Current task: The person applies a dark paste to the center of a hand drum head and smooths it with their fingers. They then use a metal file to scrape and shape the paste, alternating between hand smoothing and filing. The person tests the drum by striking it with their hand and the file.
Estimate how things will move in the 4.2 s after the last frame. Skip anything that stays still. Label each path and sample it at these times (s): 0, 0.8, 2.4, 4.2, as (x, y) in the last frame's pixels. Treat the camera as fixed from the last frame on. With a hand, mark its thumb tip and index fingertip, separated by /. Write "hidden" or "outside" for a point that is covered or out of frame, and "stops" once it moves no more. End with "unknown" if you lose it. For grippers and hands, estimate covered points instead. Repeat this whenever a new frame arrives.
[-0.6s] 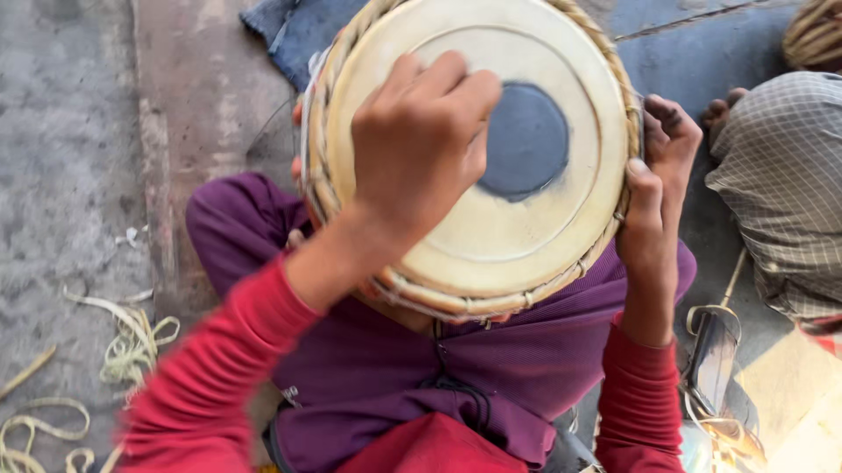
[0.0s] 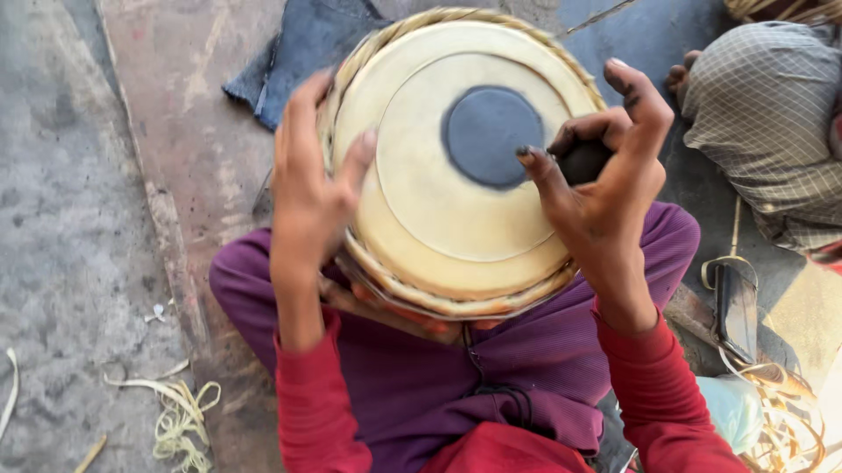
hand drum with cream head and black center: (463, 166) (467, 183) (479, 142) (512, 131)
small dark polishing stone: (584, 160) (469, 29) hidden hidden
left hand: (385, 131)/(333, 73) (414, 53)/(403, 39) (417, 194)/(372, 149) (509, 223)/(437, 203)
right hand: (526, 143)/(623, 76) (450, 32)/outside (468, 147)/(464, 127) (459, 30)/outside

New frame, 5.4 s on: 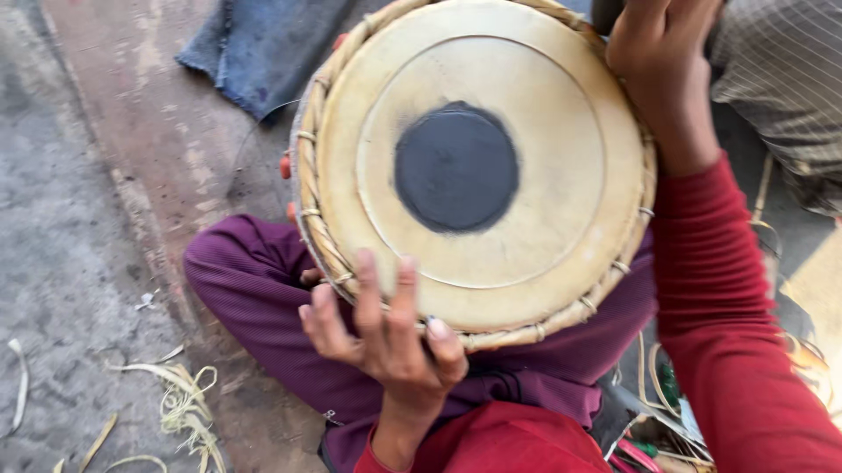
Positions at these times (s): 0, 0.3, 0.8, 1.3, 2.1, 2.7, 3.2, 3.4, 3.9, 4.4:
hand drum with cream head and black center: (474, 171) (477, 173) (470, 176) (473, 163) (479, 170) (488, 177) (479, 186) (481, 176) (469, 191) (469, 177)
left hand: (440, 325)/(408, 263) (448, 318)/(446, 260) (491, 278)/(497, 197) (493, 263)/(435, 184) (384, 132)/(368, 10) (395, 126)/(364, 32) (393, 120)/(360, 29) (389, 121)/(359, 36) (381, 114)/(354, 49) (388, 124)/(355, 52)
right hand: (641, 9)/outside (568, 58)/(611, 29) (519, 89)/(559, 31) (496, 77)/outside (469, 293)/(451, 224) (425, 208)/(420, 140) (425, 221)/(419, 160) (438, 300)/(419, 242) unknown

